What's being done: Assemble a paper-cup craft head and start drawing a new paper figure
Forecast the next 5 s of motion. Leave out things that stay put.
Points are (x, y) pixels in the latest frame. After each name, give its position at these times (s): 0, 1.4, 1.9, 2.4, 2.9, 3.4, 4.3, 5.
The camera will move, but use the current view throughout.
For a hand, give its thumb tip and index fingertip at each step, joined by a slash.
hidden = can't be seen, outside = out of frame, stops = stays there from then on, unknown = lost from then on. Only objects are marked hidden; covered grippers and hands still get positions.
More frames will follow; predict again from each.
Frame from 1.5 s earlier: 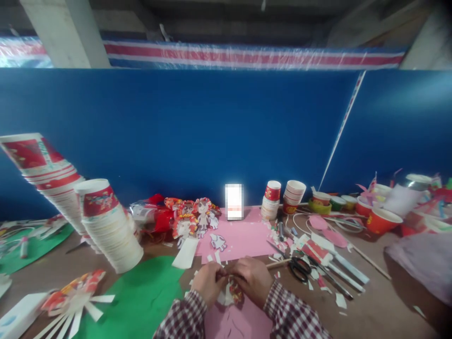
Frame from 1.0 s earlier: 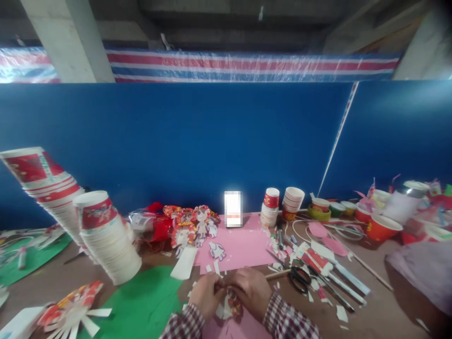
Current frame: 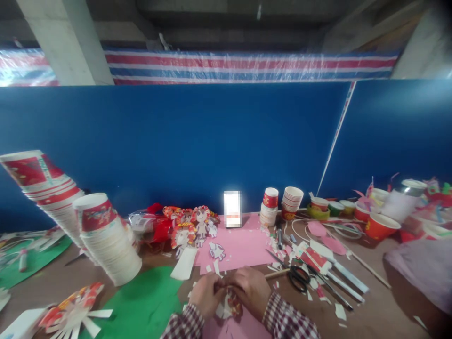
red and white paper-cup craft figure: (230, 301) (234, 295) (234, 294) (235, 295) (235, 294) (235, 293) stops
thin wooden stick: (269, 275) (273, 272) (270, 267) stops
left hand: (223, 288)/(222, 288) (225, 278)/(227, 282) (225, 277)/(227, 283) (226, 280)/(229, 283) (226, 280)/(229, 285) (224, 278)/(230, 280) (225, 276)/(227, 282) (225, 275)/(226, 281)
right hand: (231, 285)/(228, 286) (233, 280)/(231, 280) (235, 275)/(235, 279) stops

